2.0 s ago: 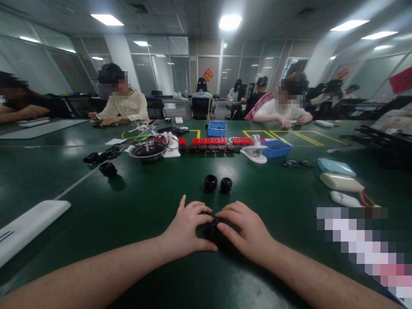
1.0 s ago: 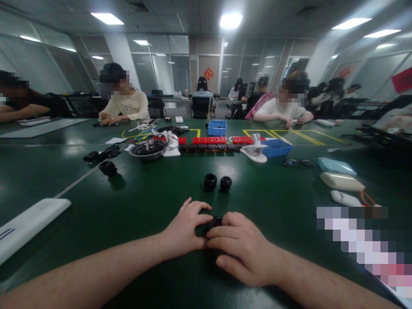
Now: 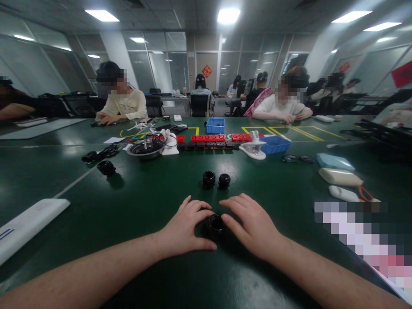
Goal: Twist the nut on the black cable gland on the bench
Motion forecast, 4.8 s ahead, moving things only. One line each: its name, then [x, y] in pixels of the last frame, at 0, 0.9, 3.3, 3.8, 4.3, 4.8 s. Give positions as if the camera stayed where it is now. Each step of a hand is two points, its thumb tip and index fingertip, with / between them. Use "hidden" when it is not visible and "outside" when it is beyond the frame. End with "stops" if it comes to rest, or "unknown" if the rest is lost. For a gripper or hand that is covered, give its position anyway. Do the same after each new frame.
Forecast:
black cable gland: [215, 227] [213, 226] hidden [213, 229] [207, 231] [213, 231]
right hand: [223, 214]/[219, 207] [216, 233]/[213, 222] [216, 237]/[210, 220] [217, 235]/[210, 221] [215, 241]/[203, 232] [215, 257]/[222, 267]

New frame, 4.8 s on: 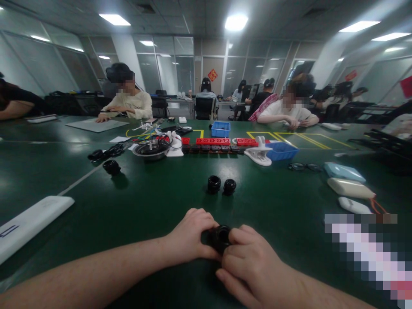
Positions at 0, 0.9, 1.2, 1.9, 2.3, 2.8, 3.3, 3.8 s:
left hand: [219, 259]/[217, 237] [222, 266]/[216, 237] [222, 263]/[216, 237] [222, 265]/[216, 236] [222, 265]/[217, 237] [222, 260]/[215, 237] [217, 257]/[216, 237] [222, 273]/[219, 240]
right hand: [222, 269]/[229, 281] [226, 245]/[220, 233] [226, 246]/[217, 233] [228, 248]/[215, 232] [228, 248]/[214, 233] [223, 259]/[211, 237] [226, 283]/[214, 277] [241, 207]/[238, 198]

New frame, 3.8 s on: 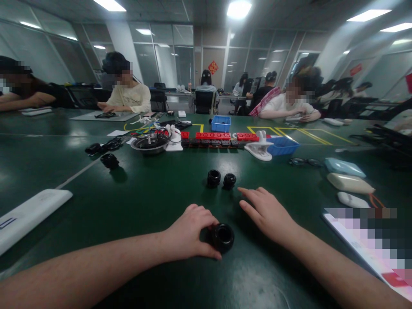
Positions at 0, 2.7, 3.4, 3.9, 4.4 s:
right hand: [241, 201]/[237, 192] [225, 245]/[212, 232] [227, 246]/[213, 233] [228, 247]/[214, 234] [226, 244]/[212, 232]

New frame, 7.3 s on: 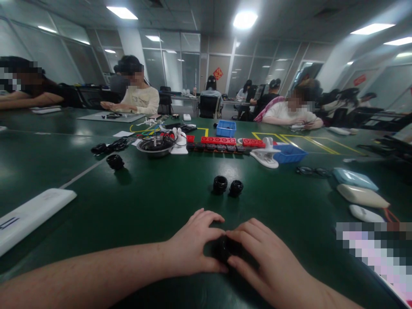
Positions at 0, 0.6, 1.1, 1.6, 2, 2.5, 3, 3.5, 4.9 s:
right hand: [234, 257]/[225, 244] [236, 256]/[227, 245] [235, 256]/[224, 243] [234, 257]/[225, 245] [234, 257]/[225, 244] [231, 282]/[214, 255] [244, 274]/[245, 284] [241, 222]/[234, 225] [233, 257]/[222, 239]

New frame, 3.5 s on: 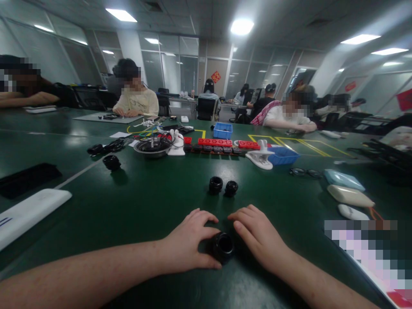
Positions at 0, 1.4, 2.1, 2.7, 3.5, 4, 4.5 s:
right hand: [235, 220]/[229, 224] [227, 253]/[216, 237] [229, 254]/[214, 240] [226, 286]/[207, 273] [236, 221]/[230, 208] [226, 254]/[217, 243] [227, 255]/[218, 241]

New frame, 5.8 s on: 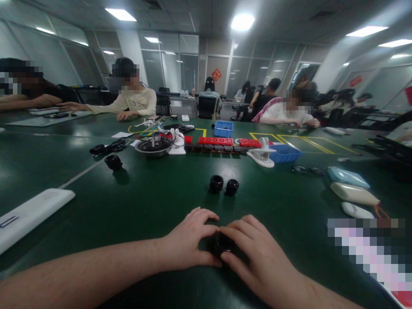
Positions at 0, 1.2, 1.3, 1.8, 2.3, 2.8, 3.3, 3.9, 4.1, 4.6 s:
left hand: [218, 269]/[224, 237] [217, 263]/[222, 239] [216, 260]/[221, 240] [219, 270]/[223, 239] [219, 271]/[223, 240] [219, 270]/[225, 237] stops
right hand: [227, 252]/[216, 238] [218, 296]/[204, 254] [219, 299]/[203, 257] [234, 239]/[231, 231] [236, 230]/[229, 217] [229, 250]/[221, 239] [230, 253]/[221, 240] [229, 254]/[220, 240] [229, 253]/[220, 241] [223, 270]/[213, 241]

